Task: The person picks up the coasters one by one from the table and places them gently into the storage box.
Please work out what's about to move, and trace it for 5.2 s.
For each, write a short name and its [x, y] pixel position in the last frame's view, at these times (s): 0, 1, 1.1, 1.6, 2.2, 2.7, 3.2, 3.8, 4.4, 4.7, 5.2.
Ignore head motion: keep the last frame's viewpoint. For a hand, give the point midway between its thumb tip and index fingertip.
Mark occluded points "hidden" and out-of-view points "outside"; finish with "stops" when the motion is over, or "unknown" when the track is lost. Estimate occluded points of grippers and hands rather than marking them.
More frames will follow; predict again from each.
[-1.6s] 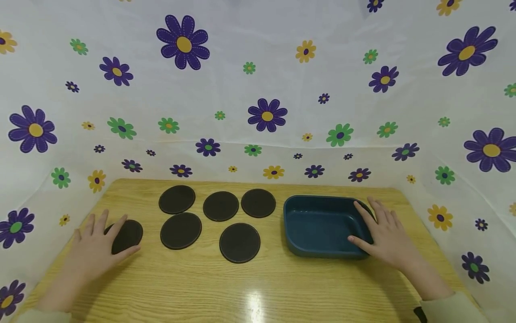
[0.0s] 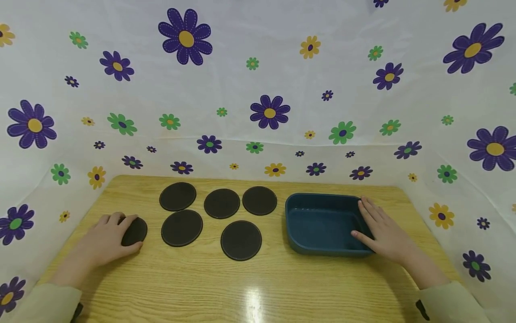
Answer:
round black coaster: [129, 231] [178, 219] [184, 217] [220, 212] [262, 211] [294, 213] [310, 222] [313, 227] [309, 230] stops
left hand: [147, 227] [192, 215] [198, 214] [233, 212] [273, 210] [305, 214] [321, 224] [323, 226] [316, 225] [305, 224] [279, 226]

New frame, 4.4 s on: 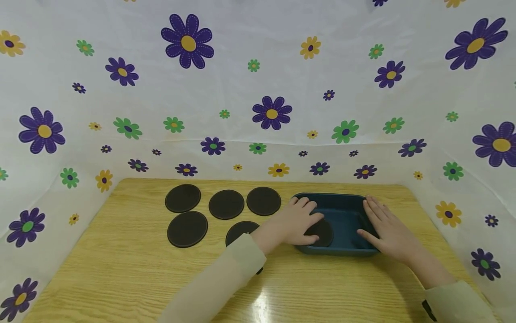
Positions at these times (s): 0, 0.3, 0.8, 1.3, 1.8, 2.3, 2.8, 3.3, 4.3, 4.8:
round black coaster: [245, 240] [245, 240] [245, 240] [245, 240] [246, 240] [246, 241] [247, 238] [255, 227] [309, 215] [319, 221]
left hand: [320, 224] [309, 224] [283, 226] [267, 233] [265, 243] [262, 243] [261, 242] [270, 230] [319, 218] [331, 222]

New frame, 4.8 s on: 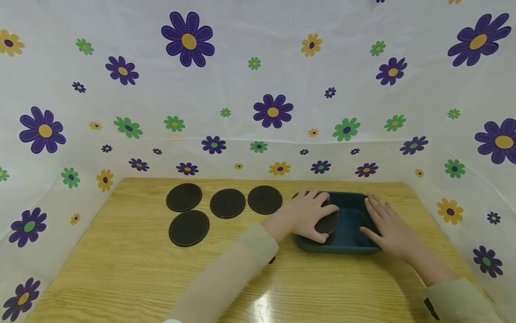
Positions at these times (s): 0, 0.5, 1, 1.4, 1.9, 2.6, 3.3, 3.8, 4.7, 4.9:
left hand: [332, 221] [332, 226] [331, 225] [326, 221] [312, 212] [282, 200] [280, 200] [281, 201] [278, 207] [277, 207]

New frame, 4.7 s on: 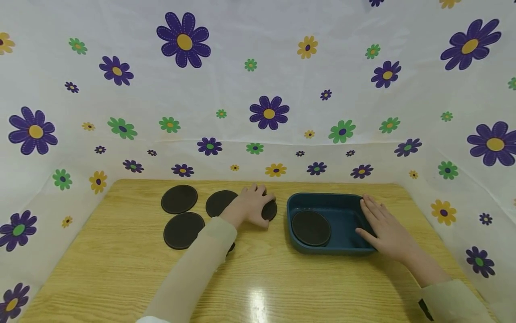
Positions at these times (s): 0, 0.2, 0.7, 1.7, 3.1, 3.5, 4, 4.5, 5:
round black coaster: [260, 207] [260, 207] [266, 200] [306, 211] [314, 225] stops
left hand: [274, 208] [273, 208] [278, 202] [315, 214] [326, 226] [322, 221] [307, 212] [277, 205] [253, 205]

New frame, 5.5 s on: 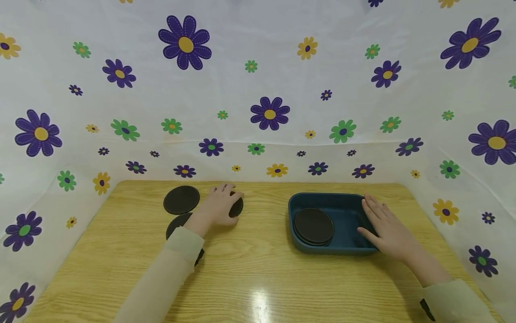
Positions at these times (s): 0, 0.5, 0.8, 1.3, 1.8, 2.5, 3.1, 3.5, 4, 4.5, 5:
round black coaster: [226, 205] [226, 204] [225, 204] [233, 207] [247, 202] [279, 199] [306, 209] [319, 216] [319, 221] [314, 223] [312, 222]
left hand: [243, 205] [241, 204] [241, 204] [247, 207] [260, 202] [290, 202] [316, 214] [330, 219] [332, 224] [328, 224] [327, 223]

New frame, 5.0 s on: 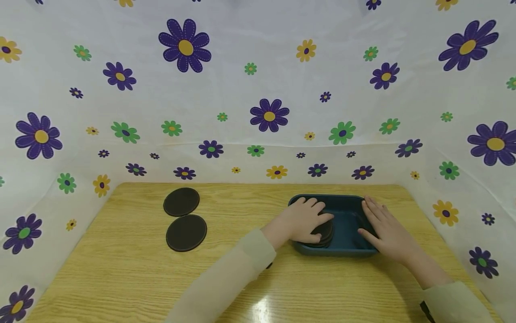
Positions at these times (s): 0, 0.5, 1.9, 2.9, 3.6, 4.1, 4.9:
round black coaster: [186, 232] [186, 232] [186, 232] [187, 232] [189, 234] [206, 228] [254, 217]
left hand: [327, 224] [314, 223] [239, 235] [205, 232] [205, 234] [220, 230] [267, 221]

